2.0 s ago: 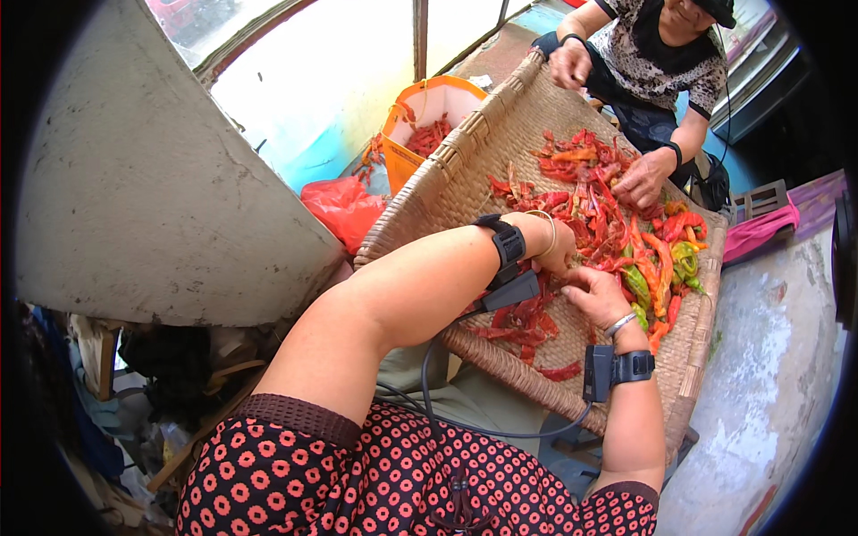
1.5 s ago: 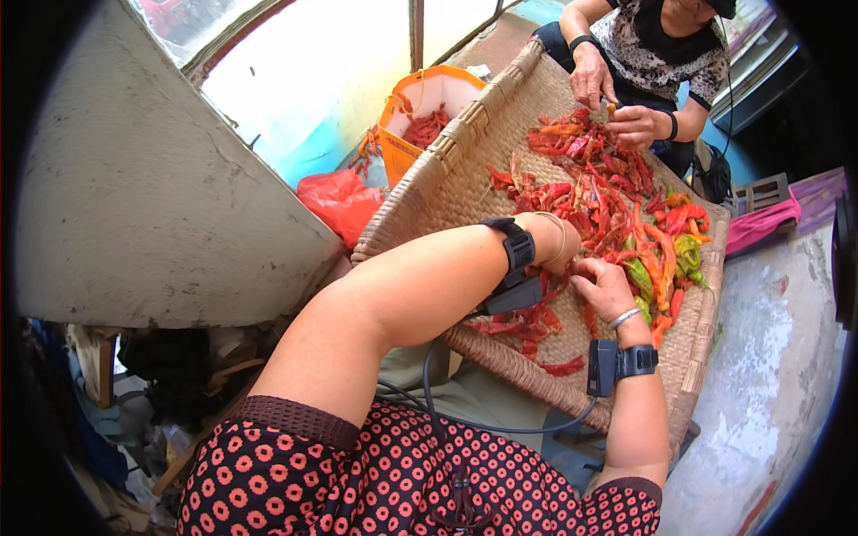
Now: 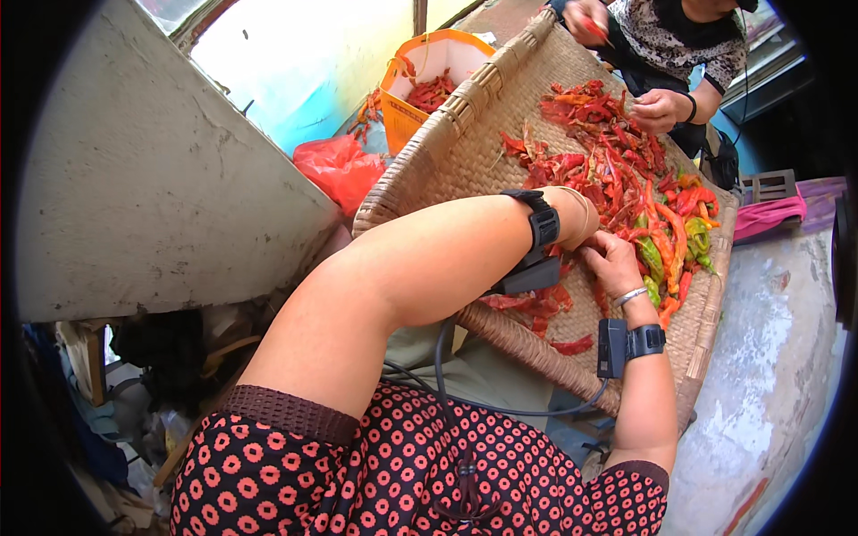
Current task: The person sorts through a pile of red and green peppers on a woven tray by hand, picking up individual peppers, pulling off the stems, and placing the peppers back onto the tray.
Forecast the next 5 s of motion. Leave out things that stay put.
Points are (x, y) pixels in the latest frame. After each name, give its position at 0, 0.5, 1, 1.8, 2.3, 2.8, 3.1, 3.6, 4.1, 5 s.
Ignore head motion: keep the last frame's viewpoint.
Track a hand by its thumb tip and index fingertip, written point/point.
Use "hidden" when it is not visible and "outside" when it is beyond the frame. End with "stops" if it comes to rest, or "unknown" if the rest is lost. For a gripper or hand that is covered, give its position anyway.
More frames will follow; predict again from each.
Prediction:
long red pepper: hidden hidden hidden hidden hidden hidden hidden (582, 236) (630, 139) hidden
left hand: (565, 242)/(568, 236) (565, 243)/(572, 239) (556, 240)/(564, 233) (610, 246)/(598, 238) (578, 95)/(570, 94) (538, 231)/(544, 215) (546, 239)/(541, 221) (565, 245)/(559, 230) (620, 161)/(620, 156) (569, 251)/(576, 235)

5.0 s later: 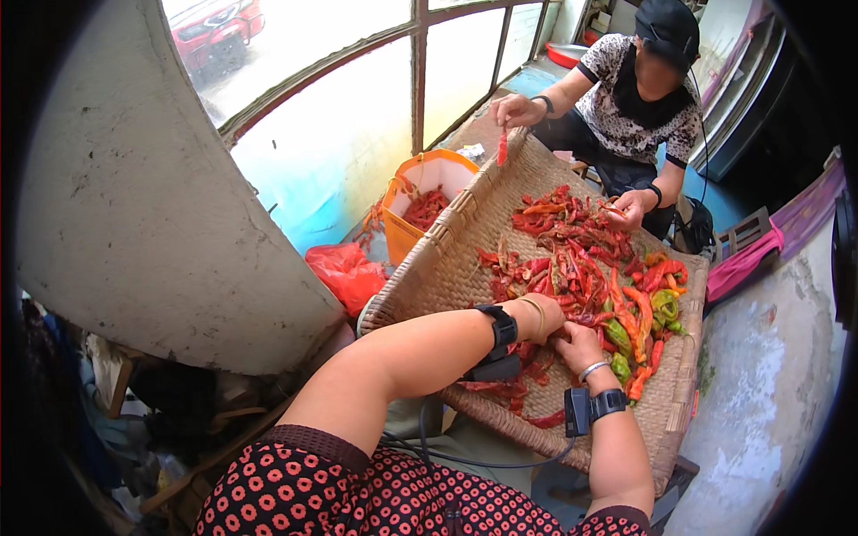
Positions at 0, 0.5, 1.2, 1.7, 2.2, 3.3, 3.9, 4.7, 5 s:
red pepper: hidden (575, 316) (550, 177) hidden hidden hidden hidden hidden hidden
left hand: (541, 340)/(548, 326) (563, 318)/(570, 309) (520, 166)/(521, 160) (556, 279)/(556, 272) (535, 341)/(547, 327) (537, 316)/(542, 307) (533, 318)/(536, 311) stops

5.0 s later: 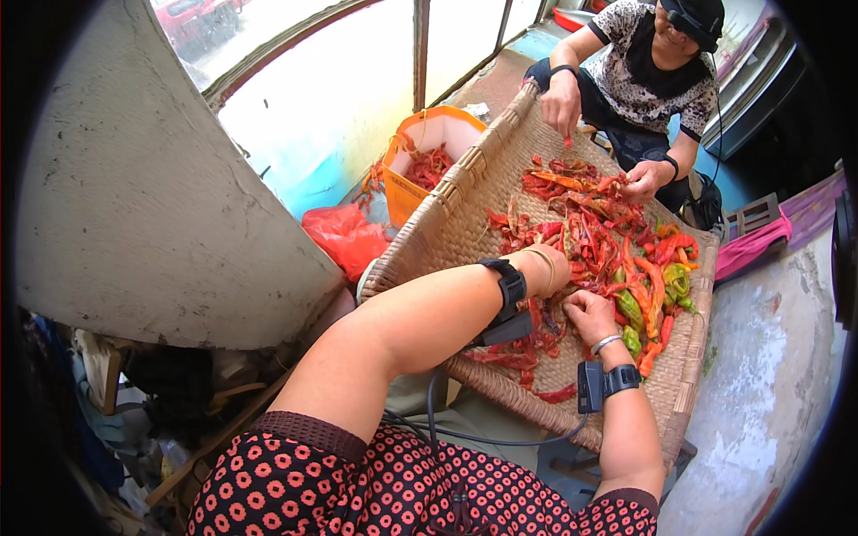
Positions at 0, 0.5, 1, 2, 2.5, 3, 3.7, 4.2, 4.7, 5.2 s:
left hand: (541, 289)/(544, 281) (544, 289)/(544, 282) (544, 290)/(544, 284) (543, 290)/(543, 283) (543, 291)/(545, 285) (544, 290)/(545, 284) (555, 270)/(560, 268) (512, 134)/(503, 130) (541, 313)/(551, 300) (524, 313)/(533, 305)

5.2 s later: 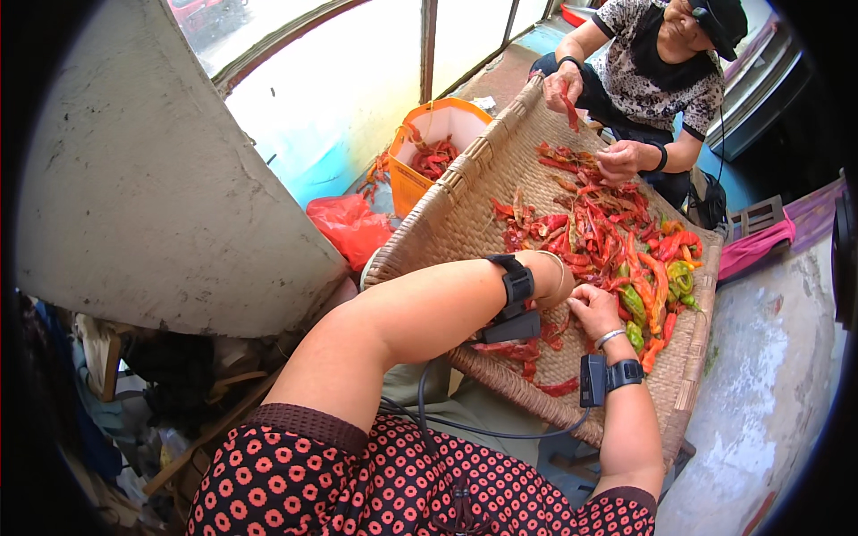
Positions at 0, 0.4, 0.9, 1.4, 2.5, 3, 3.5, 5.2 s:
small red pepper: hidden hidden hidden hidden (599, 267) (591, 162) hidden hidden
left hand: (527, 305)/(536, 298) (572, 263)/(578, 252) (575, 273)/(577, 265) (590, 176)/(589, 179) (590, 273)/(586, 265) (594, 174)/(592, 180) (568, 191)/(561, 178) (555, 271)/(559, 258)
right hand: (570, 296)/(572, 295) (571, 296)/(572, 292) (568, 286)/(569, 289) (565, 292)/(568, 300) (592, 270)/(589, 277) (561, 302)/(560, 295) stops

